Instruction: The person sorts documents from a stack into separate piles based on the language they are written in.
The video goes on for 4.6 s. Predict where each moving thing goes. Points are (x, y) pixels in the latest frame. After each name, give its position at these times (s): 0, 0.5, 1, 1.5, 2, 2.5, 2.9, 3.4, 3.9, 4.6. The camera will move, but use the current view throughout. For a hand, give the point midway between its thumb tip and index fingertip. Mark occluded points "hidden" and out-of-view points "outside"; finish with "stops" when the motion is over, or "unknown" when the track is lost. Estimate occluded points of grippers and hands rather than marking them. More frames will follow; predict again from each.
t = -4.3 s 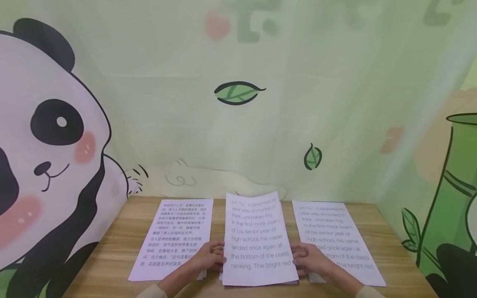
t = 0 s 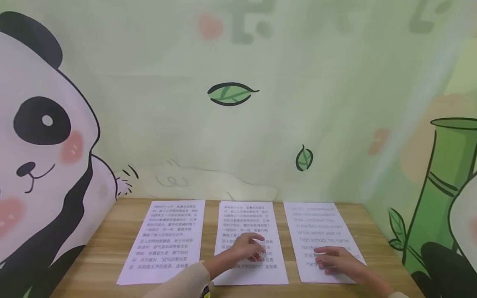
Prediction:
white sheet with Chinese text: (249, 240) (249, 240) (249, 240) (249, 240) (250, 241) (251, 243) (250, 243) (245, 242) (221, 236) (185, 230)
left hand: (259, 237) (230, 237) (217, 236) (218, 241) (218, 237) (217, 240) (216, 241) (210, 243) (187, 240) (154, 236)
right hand: (309, 246) (285, 246) (279, 248) (276, 248) (276, 244) (276, 243) (276, 245) (271, 249) (251, 244) (216, 236)

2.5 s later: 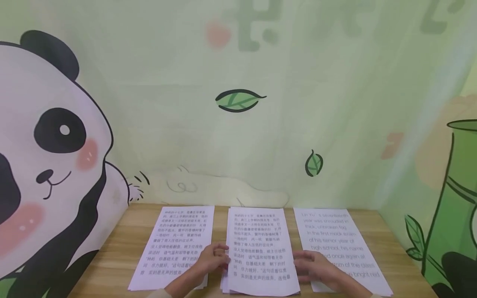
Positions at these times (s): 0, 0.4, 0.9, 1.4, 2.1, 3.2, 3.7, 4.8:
white sheet with Chinese text: (260, 249) (260, 249) (254, 249) (230, 241) (194, 235) (179, 245) stops
left hand: (226, 246) (225, 247) (219, 249) (196, 245) (164, 241) (148, 245) (162, 241) (226, 256)
right hand: (286, 249) (286, 252) (281, 255) (260, 250) (225, 241) (208, 246) (225, 246) (285, 250)

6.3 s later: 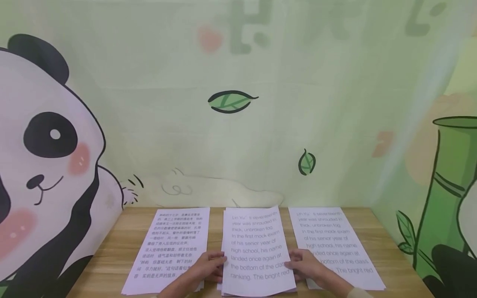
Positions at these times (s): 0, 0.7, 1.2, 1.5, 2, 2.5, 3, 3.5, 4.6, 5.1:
white sheet with English text: (256, 250) (262, 245) (281, 240) (297, 240) (320, 241) (331, 244) stops
left hand: (224, 249) (226, 253) (245, 250) (260, 248) (283, 246) (294, 246) (295, 245) (290, 244) (219, 250) (220, 252)
right hand: (278, 250) (290, 246) (307, 245) (322, 246) (343, 245) (352, 246) (353, 245) (358, 244) (291, 250) (282, 255)

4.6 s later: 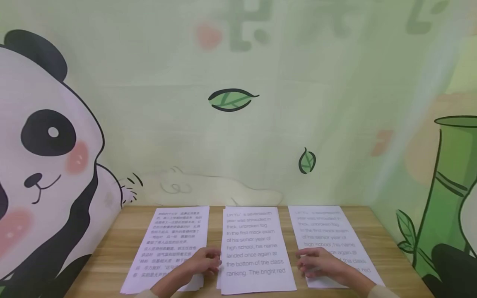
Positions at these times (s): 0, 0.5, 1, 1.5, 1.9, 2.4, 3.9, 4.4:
white sheet with English text: (254, 248) (252, 247) (254, 249) (255, 250) (256, 249) (276, 243) (334, 246) (330, 246)
left hand: (219, 248) (221, 251) (221, 249) (223, 255) (224, 256) (241, 251) (300, 250) (292, 247)
right hand: (291, 248) (282, 254) (282, 251) (281, 253) (284, 253) (302, 247) unknown

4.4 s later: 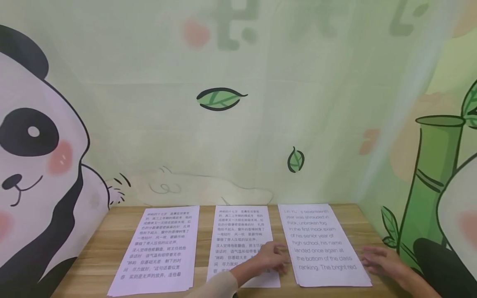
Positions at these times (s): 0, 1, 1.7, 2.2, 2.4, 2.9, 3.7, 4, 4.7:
white sheet with Chinese text: (242, 244) (242, 244) (242, 244) (235, 242) (237, 244) (239, 248) (239, 246) (233, 244) (206, 242)
left hand: (281, 245) (217, 245) (210, 247) (211, 247) (211, 246) (215, 248) (210, 254) (206, 253) (178, 246)
right hand: (349, 244) (295, 243) (275, 253) (272, 253) (273, 251) (273, 251) (271, 255) (267, 253) (241, 250)

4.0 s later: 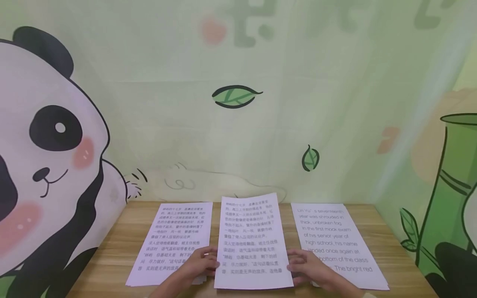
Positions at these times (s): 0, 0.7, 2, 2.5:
white sheet with Chinese text: (252, 240) (225, 237) (179, 241) (178, 242)
left hand: (219, 249) (192, 241) (148, 243) (147, 244)
right hand: (279, 252) (254, 247) (207, 244) (205, 245)

